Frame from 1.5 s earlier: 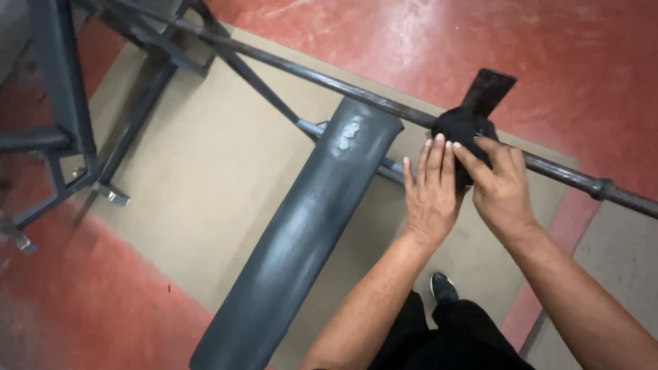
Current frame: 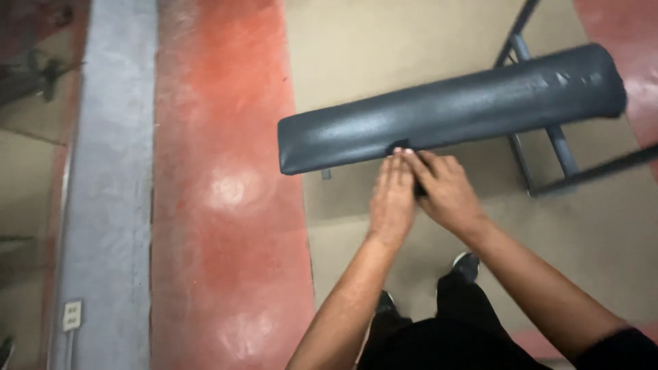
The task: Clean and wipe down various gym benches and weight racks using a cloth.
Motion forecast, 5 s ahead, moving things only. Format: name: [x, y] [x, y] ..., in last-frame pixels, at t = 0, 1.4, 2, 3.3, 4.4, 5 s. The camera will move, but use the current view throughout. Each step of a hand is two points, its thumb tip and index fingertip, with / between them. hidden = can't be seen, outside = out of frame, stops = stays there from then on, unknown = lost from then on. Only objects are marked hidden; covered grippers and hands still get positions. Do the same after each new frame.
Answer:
black cloth: [410, 168] [390, 177] [441, 140] [263, 138] [173, 48] [177, 4]
left hand: [405, 187]/[405, 155] [383, 179]/[389, 149] [423, 144]/[443, 118] [257, 146]/[250, 118] [169, 56]/[161, 30] [171, 10]/outside
right hand: [419, 194]/[409, 152] [400, 179]/[393, 144] [449, 148]/[448, 109] [273, 141]/[252, 112] [186, 49]/[165, 25] [186, 8]/outside

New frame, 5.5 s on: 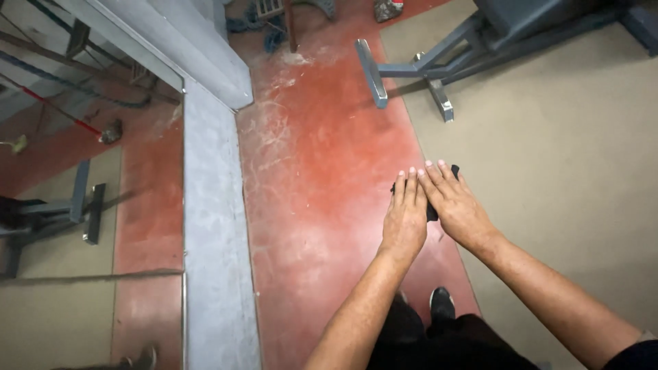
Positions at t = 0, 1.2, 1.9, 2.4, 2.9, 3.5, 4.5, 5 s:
black cloth: [429, 200] [374, 40] [372, 29] [380, 59] [383, 50] [389, 65] [382, 7] [380, 8]
left hand: [418, 209]/[419, 177] [368, 47]/[367, 23] [369, 34]/[375, 15] [364, 71]/[376, 59] [372, 58]/[381, 48] [375, 72]/[384, 66] [374, 18]/[378, 5] [373, 11]/outside
right hand: [437, 200]/[423, 172] [378, 38]/[370, 16] [372, 28]/[376, 7] [372, 78]/[377, 57] [376, 65]/[383, 46] [380, 73]/[384, 56] [376, 18]/[378, 2] [380, 13]/outside

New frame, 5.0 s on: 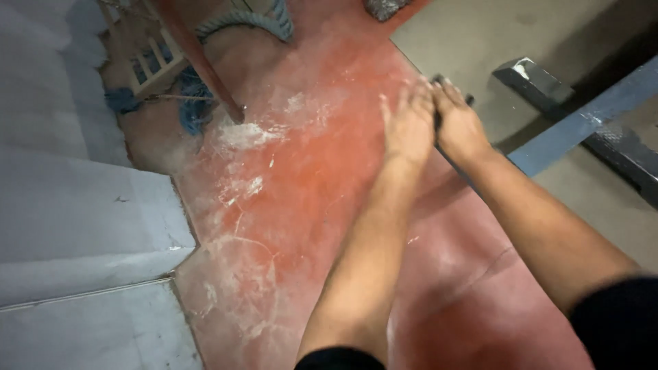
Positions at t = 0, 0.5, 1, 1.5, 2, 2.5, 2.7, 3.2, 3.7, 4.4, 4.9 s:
black cloth: [439, 103] [447, 87] [441, 107] [457, 141] [474, 160] [599, 309] [538, 266] [569, 302] [509, 245] [488, 164] [506, 155]
left hand: [424, 113]/[425, 81] [440, 97]/[442, 69] [422, 119]/[431, 82] [459, 176]/[434, 153] [456, 192]/[475, 169] [606, 362]/[566, 313] [539, 297]/[521, 257] [565, 343]/[562, 301] [496, 269]/[502, 234] [469, 184]/[478, 163] [492, 170]/[502, 152]
right hand: [442, 115]/[436, 84] [461, 110]/[450, 78] [449, 128]/[437, 87] [462, 186]/[447, 159] [479, 211]/[456, 180] outside/[585, 315] [551, 316]/[536, 261] [576, 348]/[574, 309] [505, 275]/[511, 240] [470, 194]/[489, 164] [486, 181]/[504, 157]

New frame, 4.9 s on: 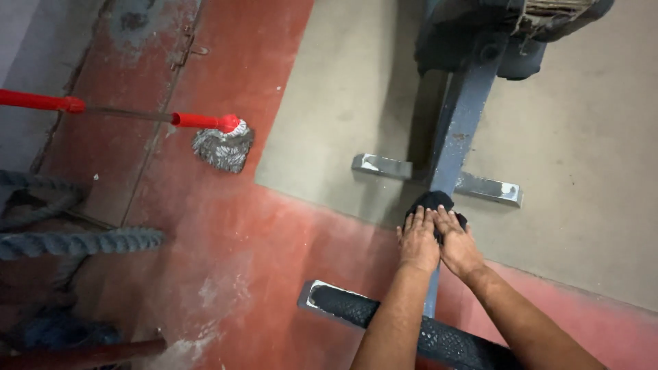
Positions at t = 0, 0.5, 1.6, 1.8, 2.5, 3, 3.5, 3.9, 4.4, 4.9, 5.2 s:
black cloth: [434, 210] [420, 267] [423, 242] [419, 238] [470, 312] [488, 295] [495, 279] [473, 265] [472, 168] [512, 102] [536, 89]
left hand: [433, 231]/[429, 209] [420, 296]/[418, 269] [422, 270]/[418, 241] [414, 267]/[410, 239] [477, 353]/[470, 314] [513, 342]/[498, 300] [515, 315]/[500, 277] [503, 293]/[482, 263] [501, 189]/[475, 174] [534, 113]/[503, 105] [555, 107]/[522, 92]
right hand: [435, 239]/[433, 210] [432, 301]/[423, 267] [424, 276]/[425, 241] [422, 272]/[419, 237] [484, 352]/[474, 319] [505, 331]/[489, 291] [512, 305]/[492, 272] [494, 281]/[474, 254] [505, 177]/[475, 167] [538, 110]/[510, 102] [569, 92]/[536, 87]

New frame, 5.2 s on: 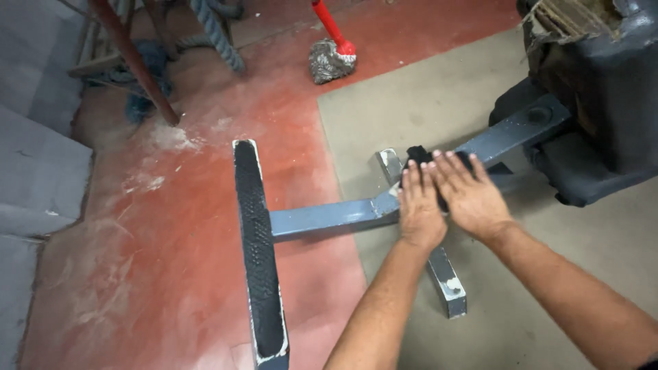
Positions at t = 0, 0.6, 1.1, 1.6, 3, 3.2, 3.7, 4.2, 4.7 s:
black cloth: [434, 170] [461, 145] [450, 150] [393, 182] [447, 173] [425, 166] [390, 184] [498, 109] [431, 142]
left hand: [437, 205]/[425, 162] [465, 178]/[463, 148] [474, 184]/[466, 149] [386, 212]/[376, 183] [431, 212]/[448, 178] [410, 211]/[411, 169] [406, 203]/[383, 168] [496, 148]/[481, 99] [425, 190]/[416, 153]
right hand: [448, 195]/[432, 162] [471, 182]/[458, 149] [474, 181]/[460, 150] [392, 207]/[381, 178] [449, 207]/[455, 177] [417, 210]/[417, 171] [394, 182]/[391, 171] [499, 119]/[500, 105] [433, 177]/[424, 148]

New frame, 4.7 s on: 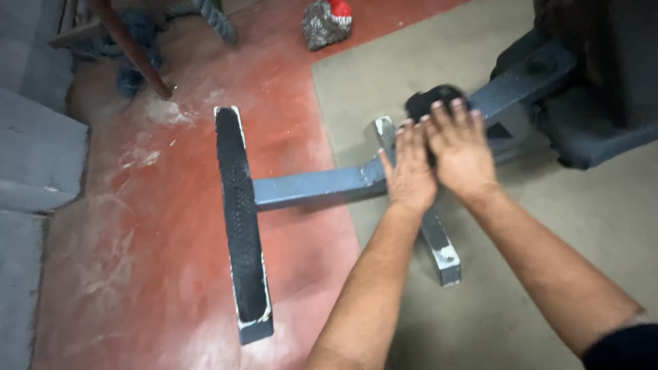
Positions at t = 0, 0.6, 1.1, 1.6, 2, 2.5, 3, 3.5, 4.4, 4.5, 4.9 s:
black cloth: [435, 111] [418, 167] [431, 212] [429, 237] [411, 227] [414, 222] [439, 263] [422, 238] [410, 219] [411, 215] [415, 224]
left hand: [429, 162]/[419, 123] [415, 215]/[410, 178] [436, 252]/[429, 224] [432, 289]/[431, 252] [423, 266]/[410, 233] [427, 244]/[417, 211] [451, 301]/[445, 266] [433, 274]/[412, 240] [411, 243]/[410, 217] [412, 234]/[410, 209] [422, 251]/[417, 221]
right hand: [436, 147]/[427, 117] [435, 209]/[416, 180] [436, 243]/[432, 216] [441, 263]/[433, 239] [412, 234]/[413, 209] [430, 238]/[421, 216] [467, 293]/[449, 269] [428, 259]/[417, 244] [424, 230]/[418, 214] [422, 227]/[418, 213] [426, 234]/[422, 219]

